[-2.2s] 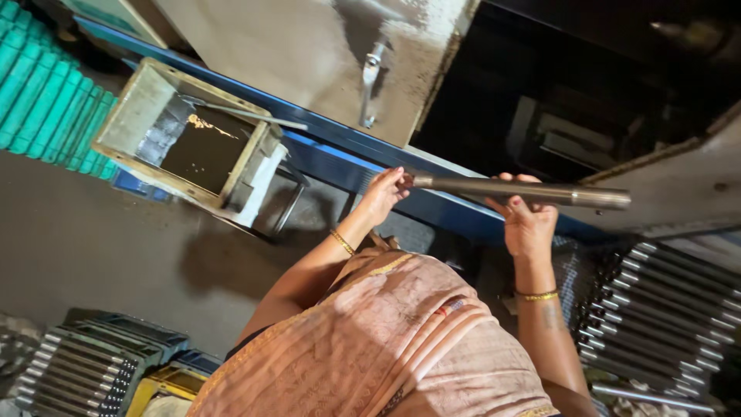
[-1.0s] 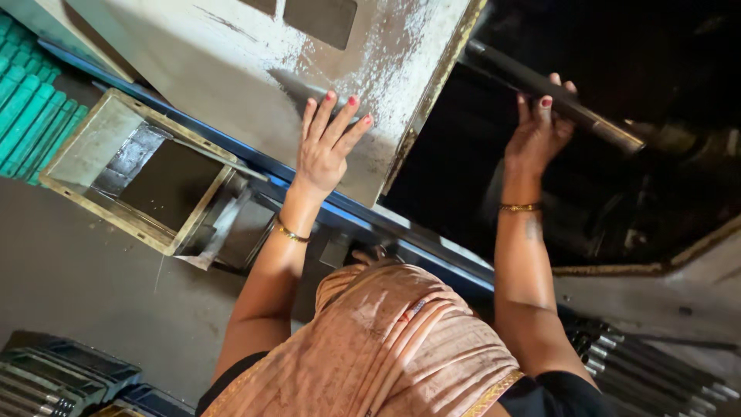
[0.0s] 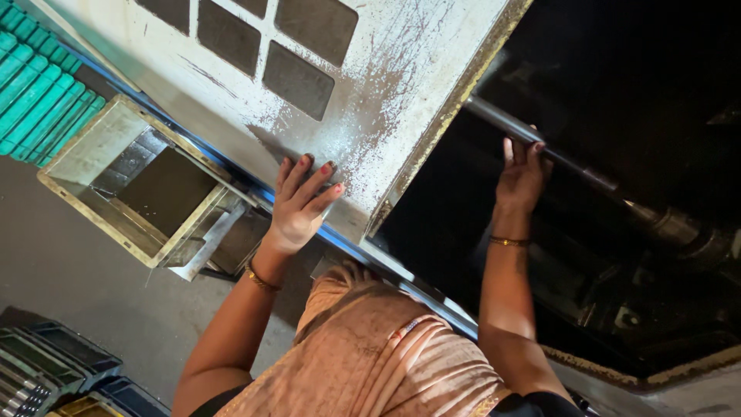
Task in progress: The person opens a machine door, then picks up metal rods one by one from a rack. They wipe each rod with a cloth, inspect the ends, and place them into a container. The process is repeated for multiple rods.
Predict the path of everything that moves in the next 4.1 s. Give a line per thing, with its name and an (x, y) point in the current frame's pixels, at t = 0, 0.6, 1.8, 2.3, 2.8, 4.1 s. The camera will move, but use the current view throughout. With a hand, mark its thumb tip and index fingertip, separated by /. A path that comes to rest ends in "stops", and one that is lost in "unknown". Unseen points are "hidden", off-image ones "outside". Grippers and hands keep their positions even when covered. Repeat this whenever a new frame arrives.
dark steel rod with machined ends: (527, 136) (526, 133) (570, 186) stops
left hand: (333, 190)/(339, 187) (336, 191)/(345, 187) (342, 160)/(335, 147) (332, 160)/(329, 148) (329, 165)/(329, 157) (331, 159)/(332, 150)
right hand: (541, 146)/(542, 138) (542, 140)/(537, 134) (740, 276)/outside outside unknown

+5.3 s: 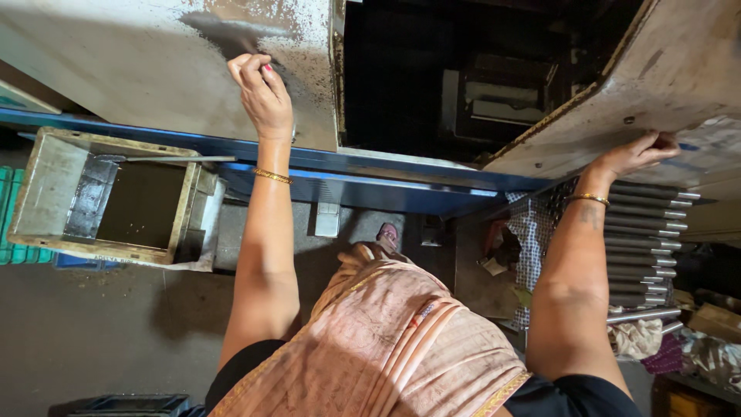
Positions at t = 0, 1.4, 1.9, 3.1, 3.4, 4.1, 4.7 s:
right hand: (679, 118)/(697, 118) (661, 133)/(657, 137) (659, 135)/(657, 140) (660, 137)/(666, 145) (661, 136)/(683, 160) (660, 136)/(674, 145) (661, 134)/(686, 151)

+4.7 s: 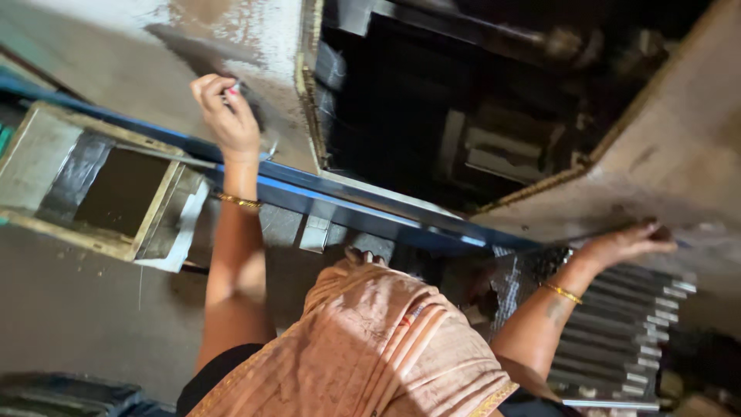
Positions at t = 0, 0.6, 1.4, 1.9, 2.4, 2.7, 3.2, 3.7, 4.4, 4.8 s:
sliding machine door with windows and handle: (168, 60) (168, 60) (168, 60) (212, 75) (278, 69) (322, 77) (354, 112) (317, 104) stops
left hand: (231, 89)/(227, 80) (227, 89)/(222, 82) (232, 89)/(231, 83) (292, 110)/(287, 101) (382, 147)/(378, 133) (438, 170)/(441, 155) (485, 193)/(492, 183) (483, 199)/(492, 189) (479, 203)/(487, 193) (474, 204)/(482, 195)
right hand: (659, 222)/(685, 243) outside unknown

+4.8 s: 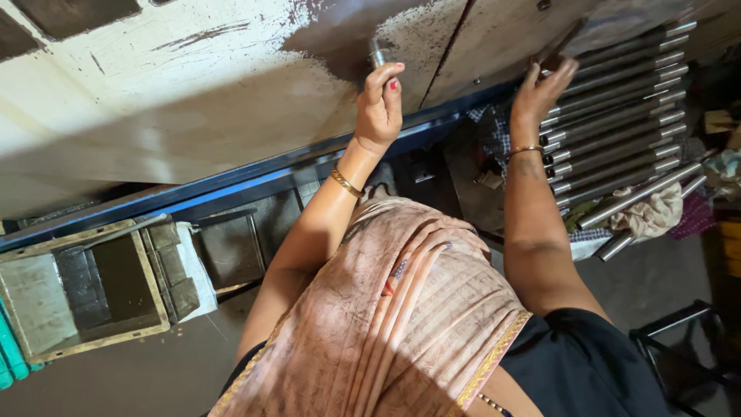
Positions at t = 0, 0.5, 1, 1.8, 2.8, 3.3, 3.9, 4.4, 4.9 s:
cream rag with pink trim: (651, 211) (651, 211) (651, 211) (651, 211) (677, 210) (683, 200) outside (612, 168) (583, 175)
left hand: (395, 81)/(396, 66) (393, 66)/(393, 46) (431, 141)/(401, 97) (482, 186)/(492, 179) (626, 192)/(633, 194) (614, 193)/(618, 195) (649, 185)/(648, 183) (623, 157)/(634, 158) (589, 154)/(600, 151)
right hand: (537, 48)/(585, 31) (526, 49)/(580, 24) (580, 96)/(507, 50) (484, 196)/(491, 171) (704, 187)/(729, 187) (706, 184)/(725, 176) outside (640, 220)/(661, 226) (624, 182)/(641, 185)

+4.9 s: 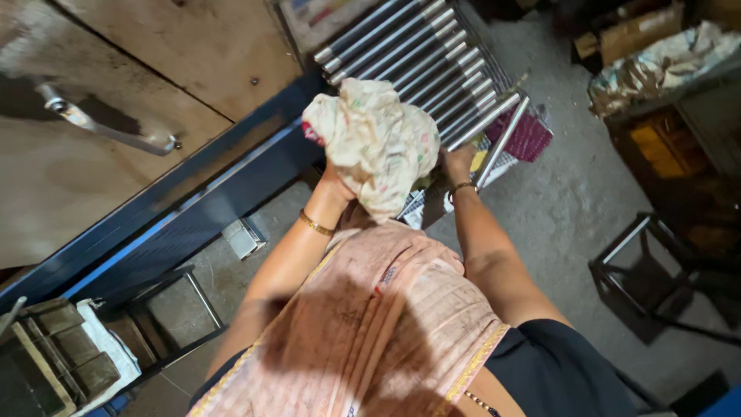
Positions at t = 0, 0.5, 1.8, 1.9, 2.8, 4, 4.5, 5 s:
cream rag with pink trim: (373, 141) (358, 153) (337, 86) (339, 81) (405, 149) (288, 176) (401, 184) (425, 132)
polished steel rod: (475, 127) (470, 137) (381, 134) (387, 133) (410, 92) (512, 138) (414, 113) (394, 108)
left hand: (363, 121)/(380, 114) (358, 133)/(372, 128) (341, 48)/(343, 46) (344, 42)/(347, 40) (430, 139)/(420, 121) (370, 185)/(361, 146) (423, 149)/(414, 152) (404, 134)/(398, 130)
right hand: (435, 134)/(454, 131) (443, 135)/(445, 138) (416, 203)/(418, 166) (421, 207)/(422, 171) (470, 126)/(443, 115) (537, 110)/(523, 111) (430, 107)/(411, 101) (450, 108)/(436, 103)

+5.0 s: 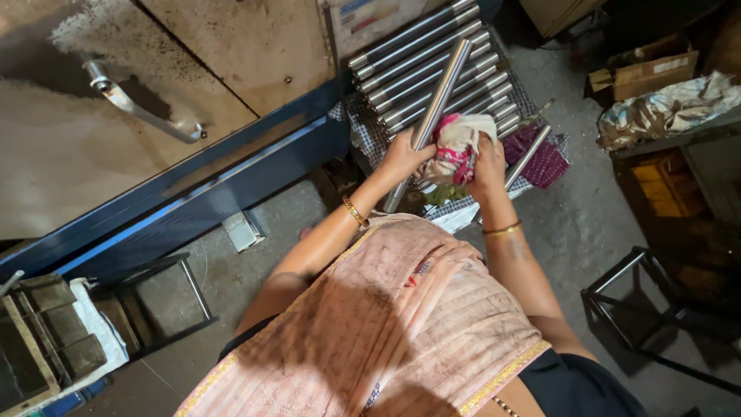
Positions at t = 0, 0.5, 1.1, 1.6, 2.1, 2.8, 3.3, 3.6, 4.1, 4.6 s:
cream rag with pink trim: (460, 148) (468, 109) (453, 99) stops
polished steel rod: (428, 120) (439, 131) (438, 131) (440, 132) (435, 129) (445, 107) (490, 63) (501, 64) (526, 66) (406, 54)
olive green cloth on a thin cleaning wire: (446, 191) (446, 191) (446, 191) (466, 173) (470, 168) (489, 112) (466, 129) (461, 142) (482, 120) (445, 124)
left hand: (436, 147)/(429, 142) (429, 158)/(420, 139) (428, 161)/(418, 146) (427, 163)/(418, 142) (422, 162)/(414, 142) (436, 150)/(426, 126) (486, 121)/(469, 85) (488, 126)/(467, 78) (485, 143)/(479, 109) (404, 130)/(389, 110)
right hand: (485, 128)/(471, 120) (475, 87)/(504, 70) (483, 148)/(510, 148) (488, 140)/(498, 144) (479, 150)/(482, 142) (482, 140)/(494, 130) (448, 158)/(451, 146) (438, 175)/(445, 160) (451, 142)/(449, 121) (415, 165)/(415, 164)

